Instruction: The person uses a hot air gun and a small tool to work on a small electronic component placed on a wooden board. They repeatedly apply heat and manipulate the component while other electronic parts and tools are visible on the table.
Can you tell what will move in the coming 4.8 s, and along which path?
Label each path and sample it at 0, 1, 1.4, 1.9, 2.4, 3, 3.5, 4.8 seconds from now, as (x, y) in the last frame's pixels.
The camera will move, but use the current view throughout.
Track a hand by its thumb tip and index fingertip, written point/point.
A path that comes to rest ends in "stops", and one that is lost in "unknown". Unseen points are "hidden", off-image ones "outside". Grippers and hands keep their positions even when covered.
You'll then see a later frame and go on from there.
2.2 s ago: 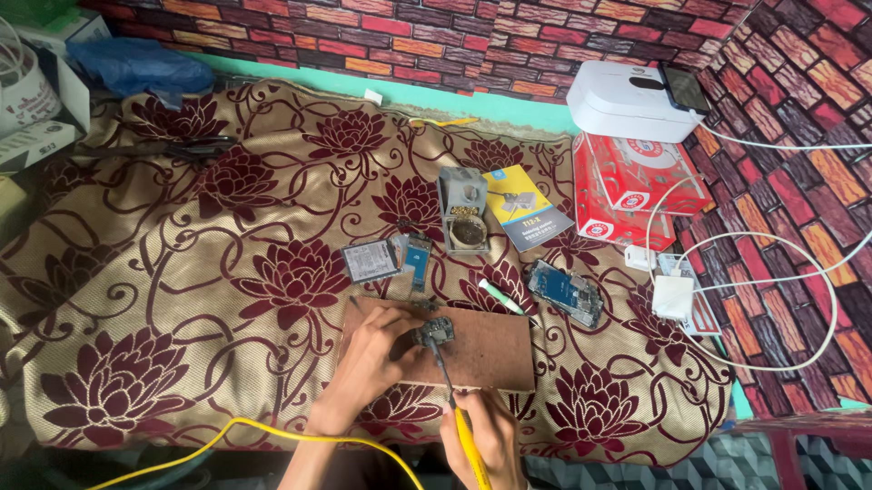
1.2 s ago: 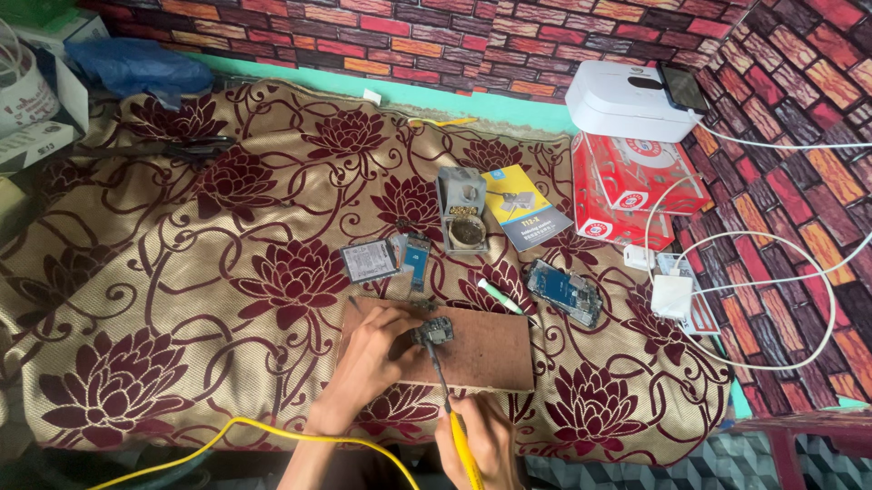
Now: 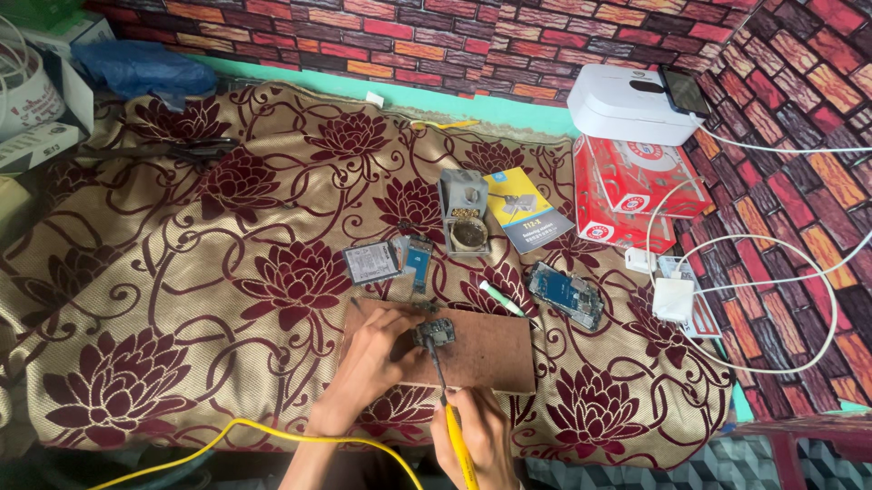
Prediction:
yellow soldering iron: (451, 421) (450, 428) (450, 429) (450, 426) (449, 422) (450, 421) (450, 420) (530, 412)
small circuit board: (435, 333) (435, 332) (435, 334) (435, 332) (434, 334) (435, 333) (435, 333) (457, 335)
left hand: (419, 355)/(423, 316) (419, 354)/(422, 313) (418, 354)/(421, 313) (419, 355)/(422, 312) (419, 355)/(421, 313) (419, 355)/(422, 313) (419, 355)/(423, 312) (438, 348)/(444, 314)
right hand: (442, 406)/(448, 400) (444, 421)/(449, 413) (444, 424)/(449, 413) (443, 420)/(447, 412) (440, 412)/(446, 407) (441, 411)/(447, 407) (440, 410)/(446, 404) (510, 398)/(515, 394)

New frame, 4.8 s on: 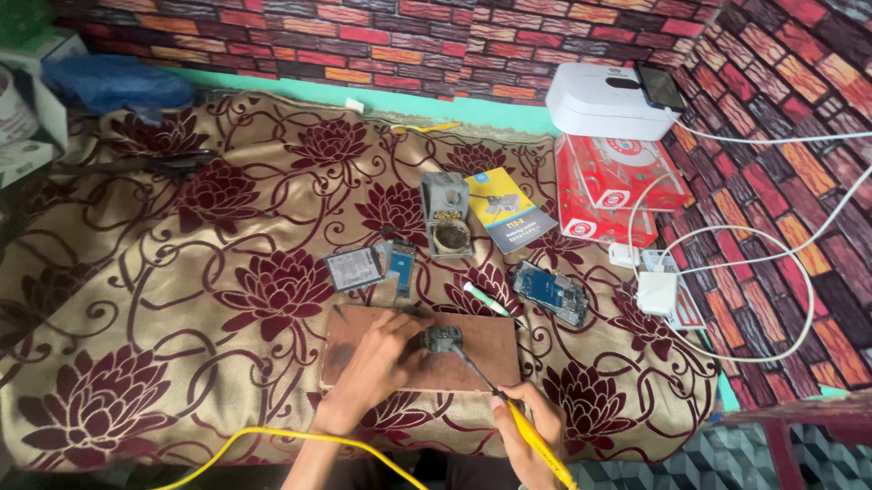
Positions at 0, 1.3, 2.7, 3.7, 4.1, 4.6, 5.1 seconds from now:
yellow soldering iron: (516, 412) (544, 402) stops
left hand: (422, 353)/(427, 318) (429, 360)/(429, 333) (428, 362)/(431, 346) (428, 363)/(431, 345) (430, 363)/(431, 346) (438, 303)/(467, 276) (454, 285)/(479, 283)
right hand: (496, 400)/(501, 395) (522, 392)/(520, 393) (521, 391)/(522, 392) (517, 388)/(522, 396) stops

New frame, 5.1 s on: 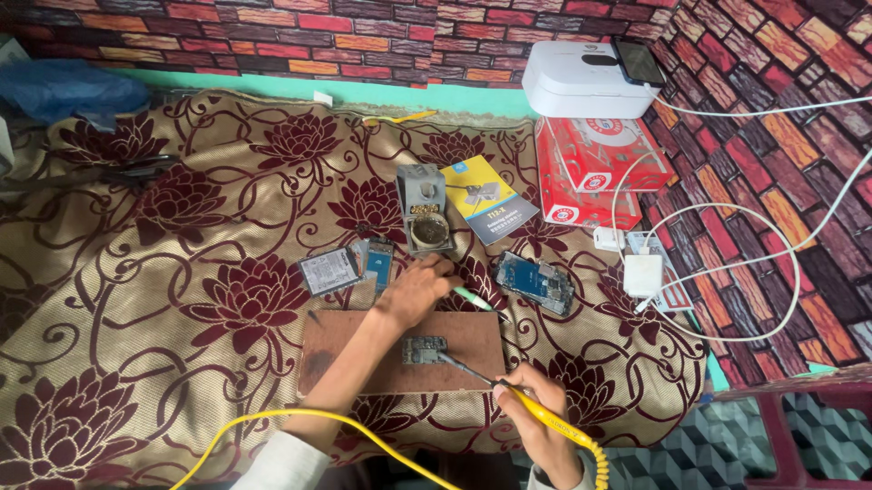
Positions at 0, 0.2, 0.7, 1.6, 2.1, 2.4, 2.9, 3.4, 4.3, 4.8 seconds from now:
yellow soldering iron: (522, 397) (522, 402) (519, 400) (518, 397) (518, 396) (523, 400) (520, 398) (525, 400) (537, 384) (537, 384)
green and white screwdriver: (474, 298) (471, 298) (394, 328) (376, 345) (373, 350) stops
left hand: (434, 281)/(459, 278) (433, 288)/(446, 288) (366, 335)/(375, 323) (348, 353)/(353, 341) (352, 357)/(354, 349) stops
right hand: (499, 391)/(502, 397) (499, 393)/(504, 400) (497, 393)/(503, 397) (497, 391)/(504, 396) (498, 391)/(505, 395) (502, 392)/(506, 396) (502, 389)/(504, 397) (507, 395)/(510, 396) (515, 384)/(511, 384) (520, 381)/(515, 382)

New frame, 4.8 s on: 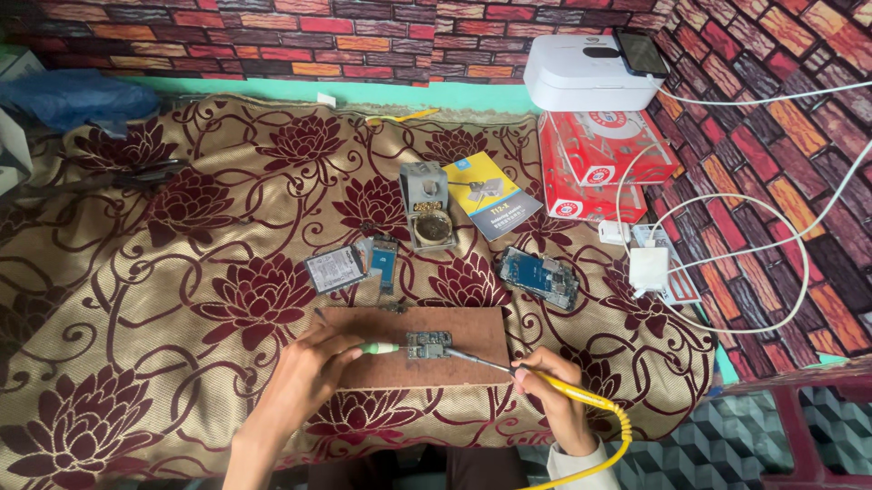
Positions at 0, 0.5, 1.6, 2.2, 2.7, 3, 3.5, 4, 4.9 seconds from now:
yellow soldering iron: (541, 377) (538, 378) (521, 379) (523, 376) stops
small circuit board: (429, 344) (423, 347) (406, 347) (411, 348) stops
green and white screwdriver: (376, 348) (378, 358) (347, 348) (346, 357) (359, 358) stops
left hand: (351, 357)/(357, 344) (356, 362)/(364, 351) (323, 363)/(330, 349) (319, 371)/(331, 356) (334, 370)/(339, 359) (334, 374)/(345, 355) (324, 373)/(347, 353) (334, 360)/(339, 348) (338, 366)/(346, 351)
right hand: (524, 374)/(519, 375) (514, 377)/(511, 383) (503, 376)/(497, 377) (503, 372)/(497, 373) (504, 369)/(497, 371) stops

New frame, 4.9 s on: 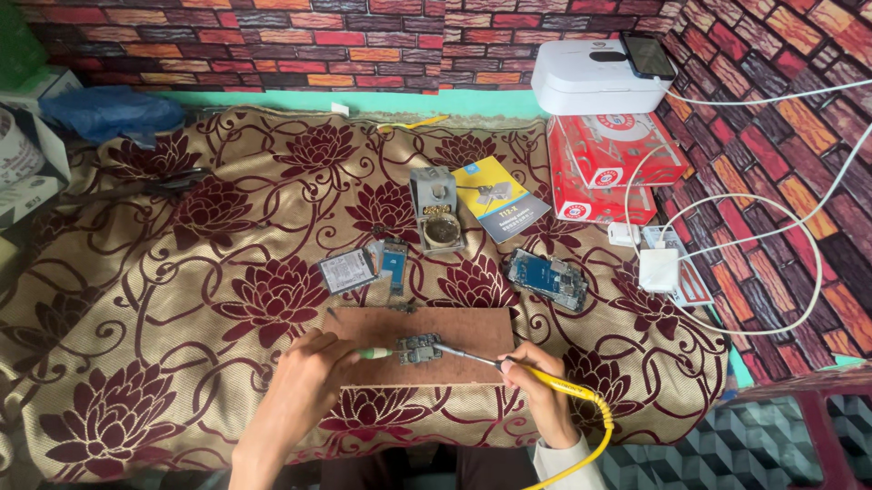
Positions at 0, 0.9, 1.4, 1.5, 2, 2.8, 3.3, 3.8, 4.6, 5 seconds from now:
yellow soldering iron: (529, 372) (542, 382) (541, 386) (540, 386) (538, 387) (536, 388) (508, 409) (495, 420) (501, 420) (504, 404)
left hand: (347, 364)/(355, 350) (351, 365)/(354, 356) (352, 369)/(355, 359) (352, 371)/(356, 360) (353, 371)/(355, 365) stops
right hand: (509, 364)/(506, 373) (525, 376)/(524, 383) (521, 381)/(521, 387) (522, 380)/(521, 386) (519, 382)/(517, 384) (518, 381)/(514, 384) (491, 404)/(502, 401) (480, 415)/(489, 413) (488, 413)/(495, 406) (488, 403)/(500, 404)

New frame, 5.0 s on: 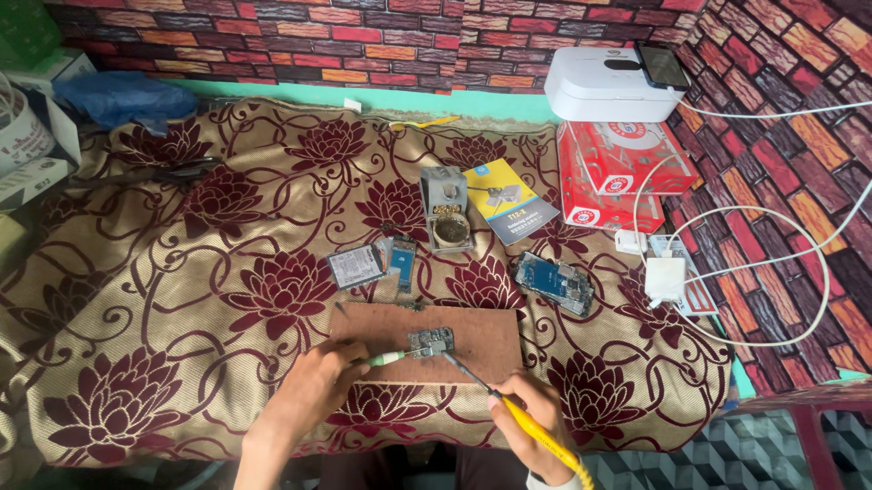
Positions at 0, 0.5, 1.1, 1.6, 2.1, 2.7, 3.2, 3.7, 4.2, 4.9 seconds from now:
yellow soldering iron: (510, 406) (519, 397) (515, 399) (513, 401) (508, 407) (512, 381) (521, 369) (527, 349) (522, 303) (526, 315)
green and white screwdriver: (384, 358) (387, 362) (394, 367) (403, 382) (407, 383) (402, 347) (404, 359) (407, 357) (409, 361) (392, 349)
left hand: (362, 365)/(363, 363) (364, 373)/(372, 355) (367, 379)/(379, 360) (381, 413)/(380, 389) (400, 410)/(391, 399) (390, 363)/(388, 352) (388, 381)/(393, 354) (385, 380)/(391, 357) (390, 385)/(395, 362) (377, 367)/(376, 356)
right hand: (493, 404)/(506, 405) (500, 394)/(507, 394) (498, 395)/(506, 396) (494, 398)/(506, 399) (494, 402)/(505, 403) (495, 373)/(498, 374) (504, 362)/(508, 369) (503, 343)/(510, 352) (499, 309)/(512, 316) (501, 319)/(511, 327)

